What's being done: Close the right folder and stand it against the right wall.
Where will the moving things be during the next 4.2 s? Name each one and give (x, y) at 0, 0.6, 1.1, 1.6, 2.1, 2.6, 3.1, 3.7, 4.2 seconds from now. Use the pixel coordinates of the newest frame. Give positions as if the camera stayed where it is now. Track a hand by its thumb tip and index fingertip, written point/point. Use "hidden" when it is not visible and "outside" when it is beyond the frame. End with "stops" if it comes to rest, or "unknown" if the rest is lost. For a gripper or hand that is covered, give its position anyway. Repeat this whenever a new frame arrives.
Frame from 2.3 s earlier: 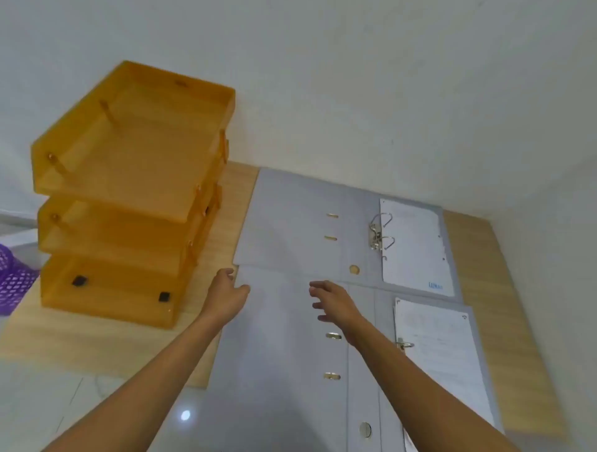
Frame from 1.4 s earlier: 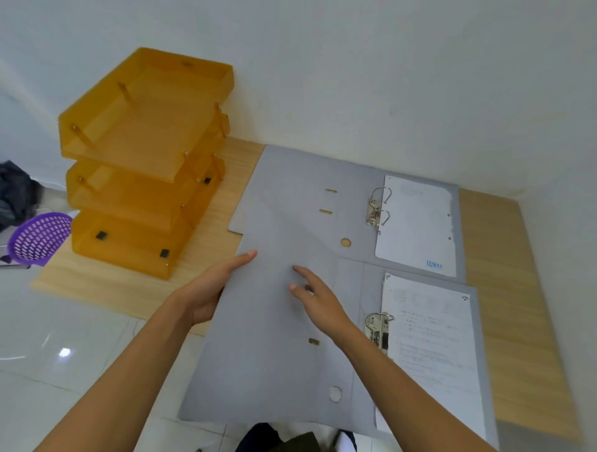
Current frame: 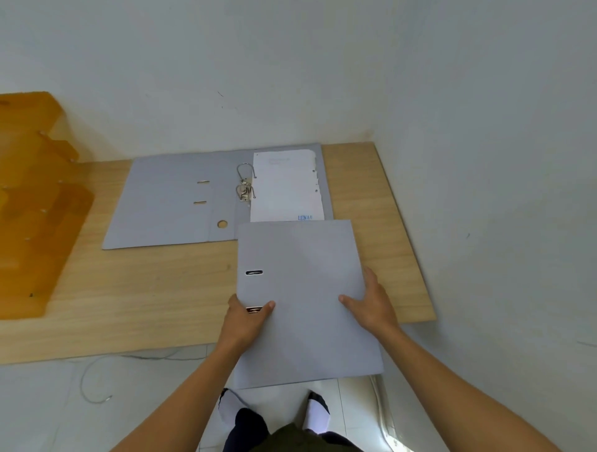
grey lever arch folder: (303, 300) (299, 303) (316, 289) (360, 217) (381, 200) (395, 171) (405, 147) (399, 135) (399, 143)
left hand: (273, 304)/(241, 295) (252, 295)/(252, 302) (284, 250)/(312, 262) (350, 244)/(341, 195) (383, 234)/(367, 195) (415, 192)/(388, 149) (425, 166)/(402, 130) (415, 154)/(398, 131) (387, 165)/(377, 158)
right hand: (339, 297)/(364, 267) (324, 307)/(334, 285) (327, 261)/(331, 254) (348, 190)/(350, 176) (384, 212)/(401, 181) (426, 184)/(421, 181) (427, 180)/(420, 174) (417, 169)/(414, 163) (403, 180)/(398, 174)

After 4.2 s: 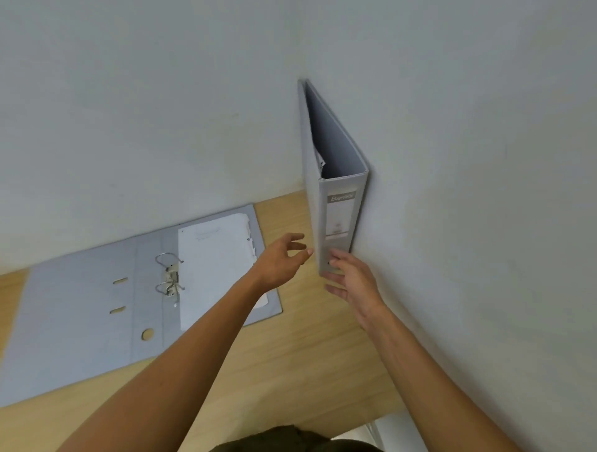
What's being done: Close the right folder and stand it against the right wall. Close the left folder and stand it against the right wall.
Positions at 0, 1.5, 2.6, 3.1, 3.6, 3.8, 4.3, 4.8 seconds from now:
grey lever arch folder: (145, 298) (184, 293) (172, 289) (213, 301) (217, 309) (225, 318) (224, 290) (268, 247)
left hand: (311, 249)/(303, 234) (7, 373)/(3, 377) (82, 313)/(85, 290) (141, 347)/(122, 333) (155, 342)/(154, 349) (145, 327)/(184, 332) (185, 309)/(211, 291) (257, 312)/(242, 256)
right hand: (333, 262)/(329, 250) (72, 356)/(95, 330) (71, 287)/(82, 255) (215, 309)/(230, 259) (222, 335)/(232, 305) (210, 314)/(222, 294) (190, 286)/(213, 258) (236, 302)/(245, 252)

